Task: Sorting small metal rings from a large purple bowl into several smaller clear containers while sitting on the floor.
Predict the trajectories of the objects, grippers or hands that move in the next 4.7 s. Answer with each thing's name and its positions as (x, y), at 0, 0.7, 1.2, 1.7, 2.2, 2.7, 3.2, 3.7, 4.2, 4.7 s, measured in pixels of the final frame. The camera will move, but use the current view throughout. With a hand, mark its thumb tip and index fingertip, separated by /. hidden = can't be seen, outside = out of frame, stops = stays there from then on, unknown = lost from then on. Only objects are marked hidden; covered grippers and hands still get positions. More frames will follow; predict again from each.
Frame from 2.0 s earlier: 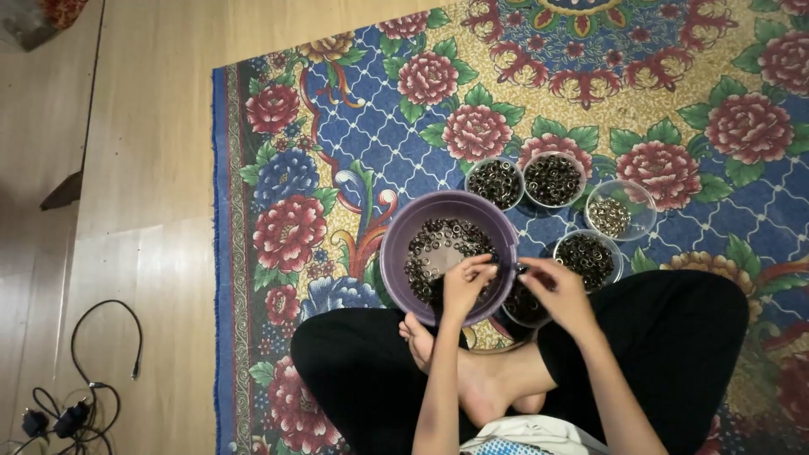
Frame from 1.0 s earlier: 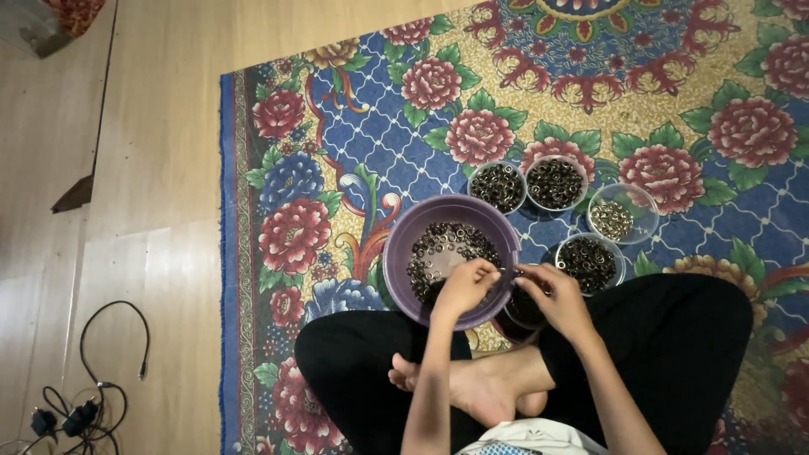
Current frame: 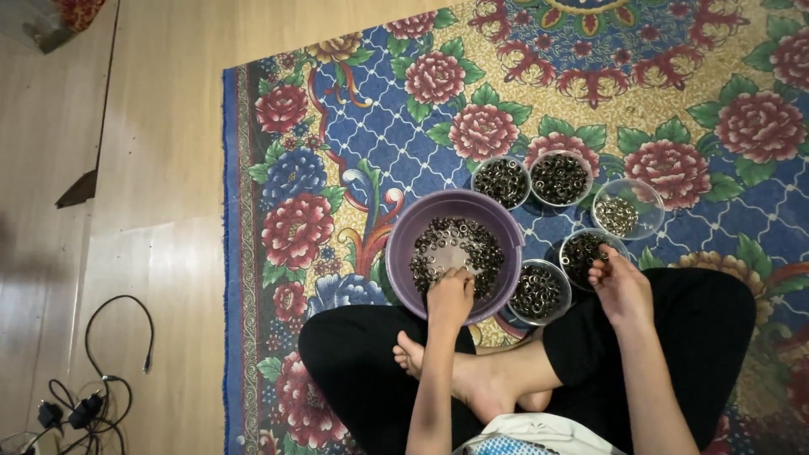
small dark metal ring: hidden (471, 272) (493, 279) (561, 271) hidden hidden hidden hidden hidden hidden
small dark metal ring: hidden hidden hidden hidden (495, 279) (531, 287) hidden hidden hidden hidden
left hand: (472, 284)/(472, 283) (477, 284)/(472, 274) (481, 271)/(480, 257) (478, 290)/(477, 285) (495, 284)/(499, 273) (498, 282)/(499, 270) (498, 275)/(496, 261) (465, 262)/(472, 260) (470, 284)/(466, 271) (466, 269)/(466, 269)
right hand: (610, 252)/(602, 247) (513, 283)/(509, 268) (500, 284)/(496, 278) (562, 277)/(557, 269) (499, 289)/(493, 275) (534, 295)/(528, 285) (514, 299)/(514, 294) (485, 337)/(501, 358) (534, 246)/(534, 225) (511, 266)/(509, 256)

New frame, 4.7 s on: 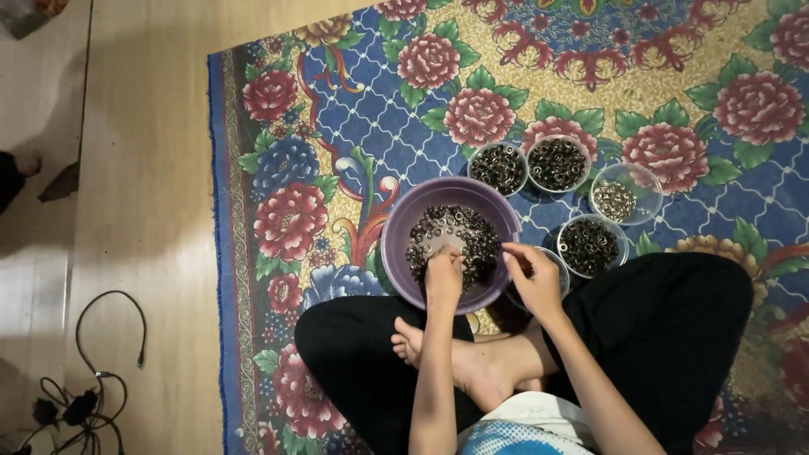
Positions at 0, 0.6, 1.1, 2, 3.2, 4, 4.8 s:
small dark metal ring: hidden (471, 249) (471, 248) (481, 253) (499, 259) (545, 269) hidden
left hand: (459, 259)/(459, 259) (471, 251)/(469, 247) (471, 250)/(468, 247) (475, 254)/(477, 246) (494, 265)/(494, 254) (486, 258)/(485, 246) (494, 262)/(500, 249)
right hand: (504, 255)/(501, 245) (492, 363)/(471, 338) (490, 338)/(477, 325) (497, 280)/(497, 257) (502, 262)/(503, 255) (545, 275)/(542, 266) (512, 273)/(507, 263)

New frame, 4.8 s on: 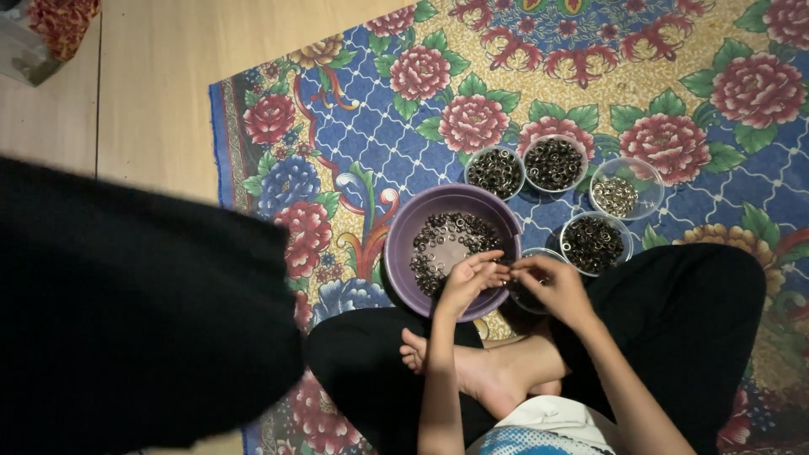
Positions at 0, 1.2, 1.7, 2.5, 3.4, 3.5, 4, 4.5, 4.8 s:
left hand: (495, 265)/(502, 251) (482, 281)/(479, 270) stops
right hand: (514, 275)/(508, 265) (591, 245)/(594, 234) (540, 280)/(538, 275) (579, 259)/(575, 249) (567, 282)/(556, 289) (566, 288)/(554, 293) (554, 288)/(551, 287) (553, 273)/(551, 268) (537, 272)/(534, 264)

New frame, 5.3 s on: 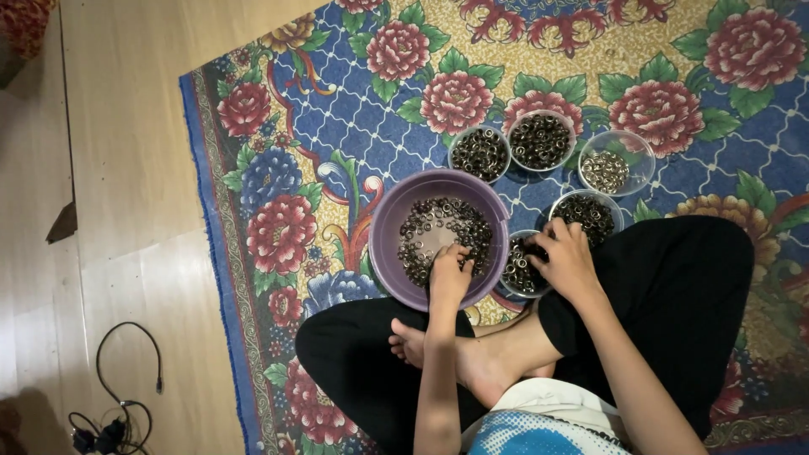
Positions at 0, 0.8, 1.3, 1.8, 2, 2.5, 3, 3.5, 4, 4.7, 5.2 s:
small dark metal ring: hidden hidden hidden hidden hidden hidden hidden (498, 257) (526, 242) hidden hidden
small bunch of metal rings: hidden hidden hidden hidden hidden hidden hidden hidden (462, 261) (493, 253) (493, 252)
left hand: (470, 263)/(467, 255) (470, 263)/(467, 256) (470, 263)/(467, 257) (470, 262)/(467, 259) (470, 261)/(468, 259) (470, 255)/(466, 257) (468, 253)/(466, 255) (489, 253)/(494, 254) (468, 263)/(464, 263) (491, 251)/(492, 246) (483, 250)/(486, 245)
right hand: (533, 260)/(534, 248) (593, 222)/(596, 200) (561, 234)/(563, 230) (556, 231)/(560, 229) (568, 223)/(575, 226) (579, 229)/(583, 218) (580, 216)/(582, 209) (509, 263)/(506, 242) (527, 248)/(527, 238) (501, 260)/(497, 250) (505, 261)/(506, 249)

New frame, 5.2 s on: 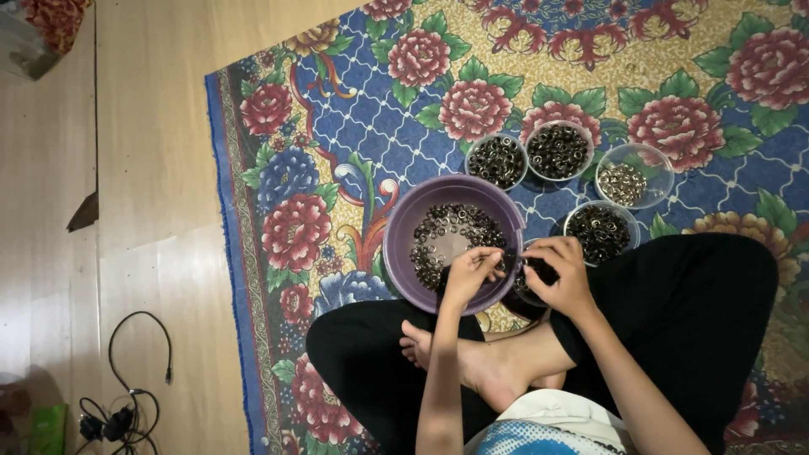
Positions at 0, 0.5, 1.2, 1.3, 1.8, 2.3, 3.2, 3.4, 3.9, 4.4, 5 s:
small dark metal ring: hidden hidden hidden hidden hidden (492, 254) (511, 264) (523, 260) (592, 227) hidden hidden
left hand: (499, 255)/(501, 251) (503, 255)/(505, 251) (491, 251)/(496, 241) (495, 253)/(498, 242) (488, 257)/(480, 246) (493, 257)/(491, 250) (509, 268)/(509, 255) (505, 258)/(503, 246) (488, 266)/(488, 261) (495, 254)/(497, 250) (491, 268)/(486, 263)
right hand: (521, 267)/(522, 255) (514, 269)/(516, 264) (521, 267)/(537, 272) (514, 272)/(526, 265) (585, 233)/(586, 235) (543, 240)/(552, 234) (516, 269)/(518, 263) (526, 261)/(530, 256) (591, 231)/(592, 226) (536, 251)/(533, 246) (582, 237)/(586, 235)

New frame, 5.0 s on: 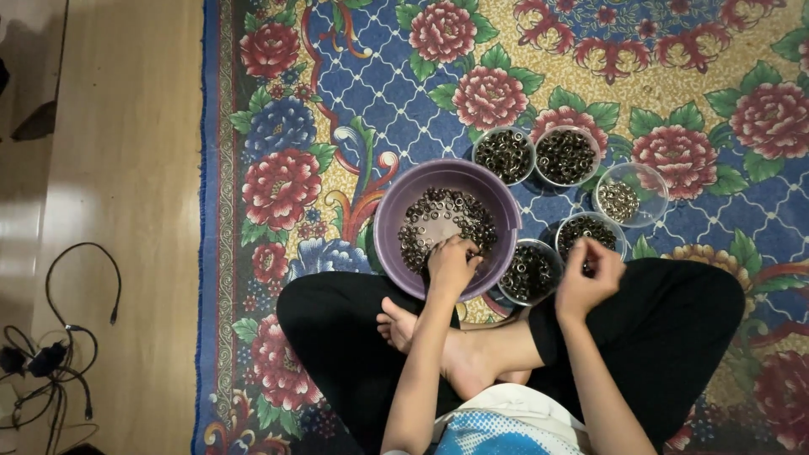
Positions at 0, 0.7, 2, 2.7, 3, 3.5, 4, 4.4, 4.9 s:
small shiny metal ring: hidden (486, 242) (495, 247) (478, 245) (492, 246) (545, 243) hidden hidden hidden
small dark metal ring: hidden hidden hidden hidden hidden hidden (470, 250) (497, 247) (536, 245)
left hand: (481, 259)/(477, 253) (490, 245)/(488, 243) (489, 250)/(503, 230) (462, 220)/(498, 220) (467, 227)/(499, 222) (481, 242)/(484, 223) (474, 255)/(475, 252) (490, 246)/(492, 239) (490, 250)/(482, 242)
right hand: (580, 243)/(585, 242) (587, 241)/(606, 238) (508, 255)/(509, 242) (542, 239)/(560, 239) (496, 262)/(488, 253) (544, 240)/(552, 241) (537, 244)/(541, 235) (501, 258)/(504, 241) (534, 239)/(541, 244)

